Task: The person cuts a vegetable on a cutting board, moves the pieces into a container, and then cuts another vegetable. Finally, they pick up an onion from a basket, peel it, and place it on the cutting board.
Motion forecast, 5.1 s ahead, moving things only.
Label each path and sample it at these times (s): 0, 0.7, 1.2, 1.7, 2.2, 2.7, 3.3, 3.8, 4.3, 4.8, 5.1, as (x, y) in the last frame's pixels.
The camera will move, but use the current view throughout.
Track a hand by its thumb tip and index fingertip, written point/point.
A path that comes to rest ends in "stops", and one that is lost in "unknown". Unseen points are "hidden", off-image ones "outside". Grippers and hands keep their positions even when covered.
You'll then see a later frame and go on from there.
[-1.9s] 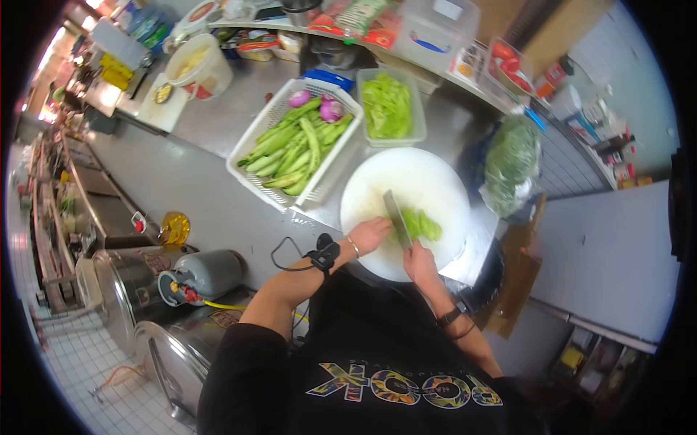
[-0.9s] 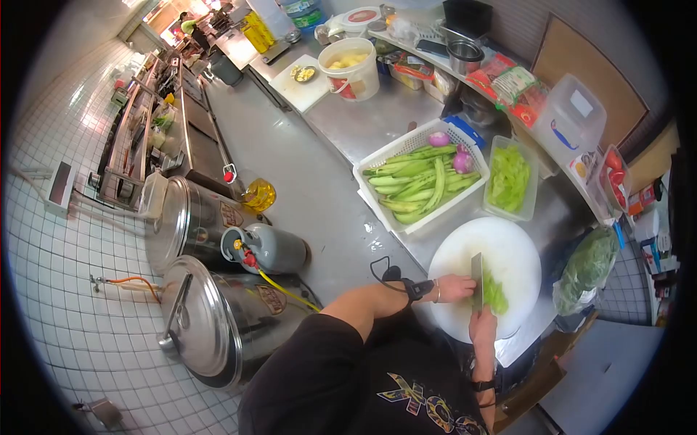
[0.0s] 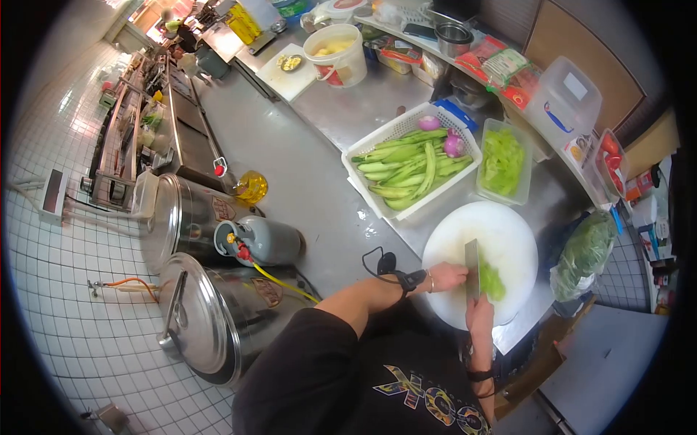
steel cleaver: (473, 271) (473, 270) (481, 268) (535, 291) (521, 282) (475, 274) (482, 273) (472, 270) (475, 264) (471, 267) (470, 267)
left hand: (459, 282)/(461, 280) (456, 281)/(458, 280) (456, 280)/(461, 277) (492, 283)/(498, 277) (498, 240)/(496, 238) (459, 269)/(468, 264) (456, 275)/(465, 273) stops
right hand: (473, 301)/(477, 300) (468, 298)/(473, 297) (475, 299)/(478, 298) (513, 313)/(516, 312) (502, 307)/(504, 303) (469, 300)/(473, 299) (476, 302)/(483, 299) (468, 302)/(473, 298) (472, 293)/(478, 290) stops

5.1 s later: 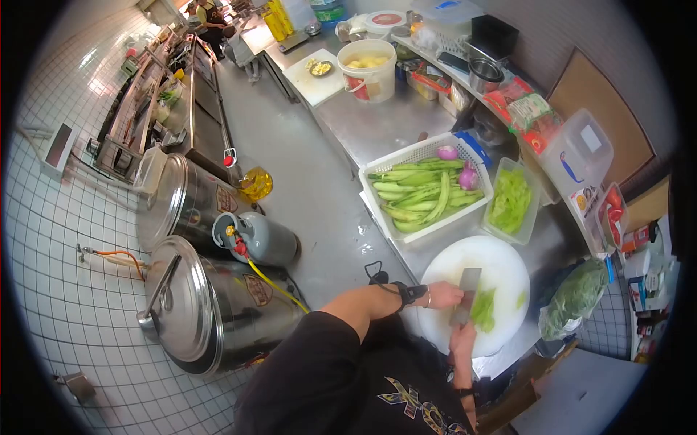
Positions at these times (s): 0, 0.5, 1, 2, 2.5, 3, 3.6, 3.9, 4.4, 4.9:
steel cleaver: (465, 297) (470, 294) (531, 320) (475, 299) (471, 303) (471, 302) (468, 299) stops
green vegetable chunk: hidden hidden hidden (442, 270) (459, 296) hidden hidden hidden hidden hidden
left hand: (453, 305)/(456, 303) (450, 305)/(455, 304) (482, 312)/(491, 308) (443, 276)/(445, 260) (457, 302)/(460, 300) (451, 306)/(456, 304) stops
right hand: (460, 321)/(465, 320) (462, 320)/(466, 316) (507, 342)/(511, 340) (464, 326)/(467, 326) (463, 330)/(467, 331) (464, 332)/(468, 331) (463, 327)/(467, 326) (463, 326)/(468, 325) (459, 326)/(462, 328) (454, 325)/(456, 325)

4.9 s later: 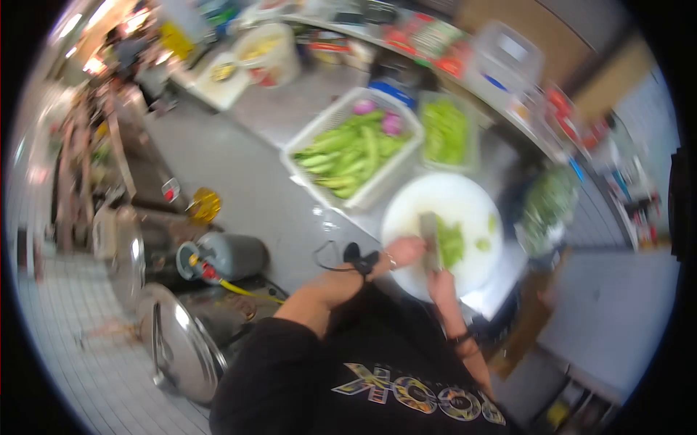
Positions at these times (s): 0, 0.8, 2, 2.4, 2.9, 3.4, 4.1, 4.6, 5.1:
steel cleaver: (430, 243) (522, 268) (436, 244) (432, 242) stops
left hand: (420, 252)/(422, 250) (480, 252)/(483, 244) (417, 257)/(422, 251) (418, 255)/(420, 253) (418, 254)/(420, 251) (417, 255)/(419, 252) (416, 253)/(417, 251) stops
right hand: (431, 272)/(433, 271) (503, 297)/(505, 294) (439, 272)/(443, 273) (438, 271)/(443, 273) (435, 271)/(440, 270) stops

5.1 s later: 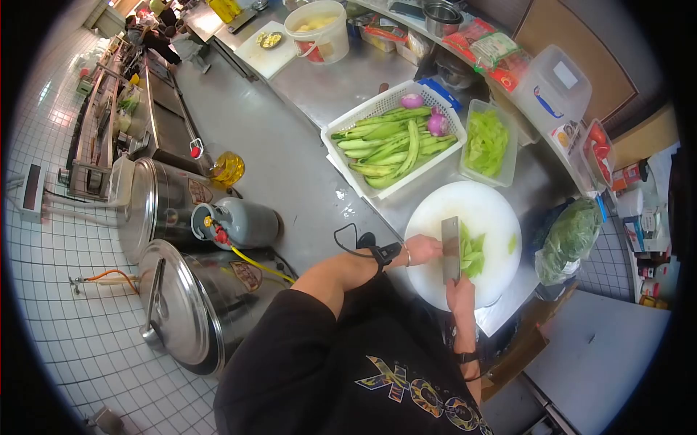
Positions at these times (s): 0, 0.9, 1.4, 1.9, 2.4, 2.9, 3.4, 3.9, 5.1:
steel cleaver: (451, 250) (472, 264) (480, 263) (479, 268) (482, 268) (502, 271) (492, 259) (490, 289) (513, 216)
pile of green vegetable slices: (472, 252) (454, 248) (463, 246) (465, 239) (466, 242) (467, 257) (463, 254) (461, 252) (494, 138)
left hand: (433, 256)/(437, 255) (447, 214)/(474, 228) (469, 214)/(490, 233) (473, 218)/(492, 242) (471, 210)/(491, 239) (473, 211)/(481, 231) (479, 221)/(493, 249) (461, 257)/(463, 223) (510, 147)/(499, 124)
right hand: (450, 280)/(455, 278) (467, 292)/(467, 303) (469, 290)/(470, 296) (469, 295)/(469, 299) (473, 292)/(472, 299) (491, 292)/(487, 300) (482, 281)/(479, 291) (477, 305)/(474, 313) (500, 247)/(500, 244)

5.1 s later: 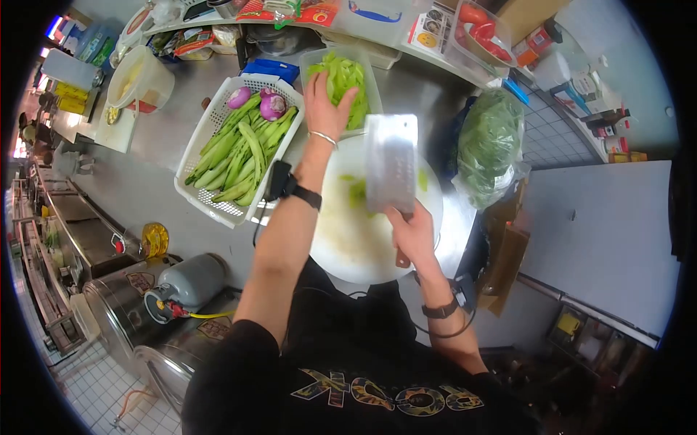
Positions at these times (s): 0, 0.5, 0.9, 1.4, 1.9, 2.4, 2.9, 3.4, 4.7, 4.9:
steel cleaver: (391, 165) (440, 238) (398, 230) (409, 227) (426, 226) (409, 208) (389, 197) (412, 198) (379, 235) (380, 237)
green vegetable chunk: hidden hidden (348, 227) (345, 228) (341, 229) (341, 229) (341, 229) (341, 229) (371, 235) (373, 236)
green vegetable chunk: hidden hidden hidden (366, 187) (326, 197) (316, 197) stops
left hand: (349, 90)/(323, 72) (379, 205)/(385, 195) (342, 239)/(350, 228) (364, 208)/(371, 196) (324, 210)/(329, 201) (385, 204)/(372, 186) (383, 185)/(376, 170) (348, 172)/(344, 155) (364, 251)/(368, 246) (364, 247)/(368, 240)
right hand: (391, 210)/(392, 205) (432, 269)/(432, 266) (407, 264)/(412, 260) (411, 261)/(417, 259) (425, 260)/(432, 251) (416, 240)/(420, 234) (386, 231)/(385, 230) (416, 231)/(419, 226) (394, 265)/(398, 259) (393, 268)/(398, 262)

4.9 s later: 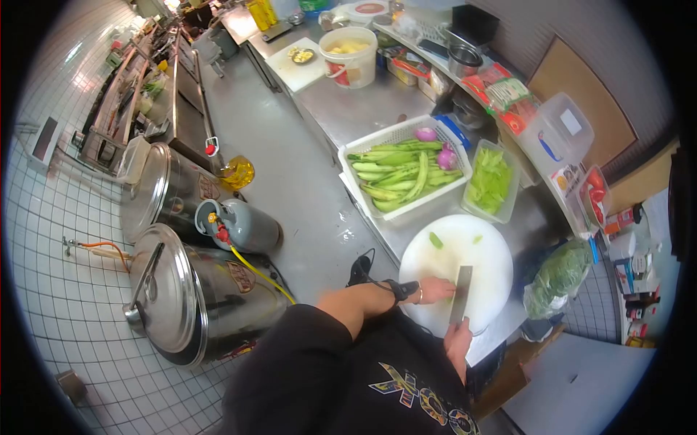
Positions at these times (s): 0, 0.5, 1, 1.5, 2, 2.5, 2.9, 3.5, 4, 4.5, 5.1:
steel cleaver: (461, 296) (458, 297) (457, 293) (460, 292) (461, 287) (455, 293) (454, 290) (450, 285) (448, 286) (453, 288) (460, 291)
green vegetable chunk: (436, 240) (436, 240) (436, 240) (436, 240) (436, 240) (442, 270) (446, 294) (453, 293) (452, 293) hidden hidden
left hand: (443, 296)/(448, 294) (444, 297)/(447, 295) (444, 296)/(446, 295) (447, 296)/(447, 294) (443, 293)/(448, 293) (435, 270)/(441, 268) (439, 296)/(441, 293) (438, 295)/(442, 293) (434, 296)/(438, 294) (436, 295)/(438, 293) (440, 293)/(439, 291)

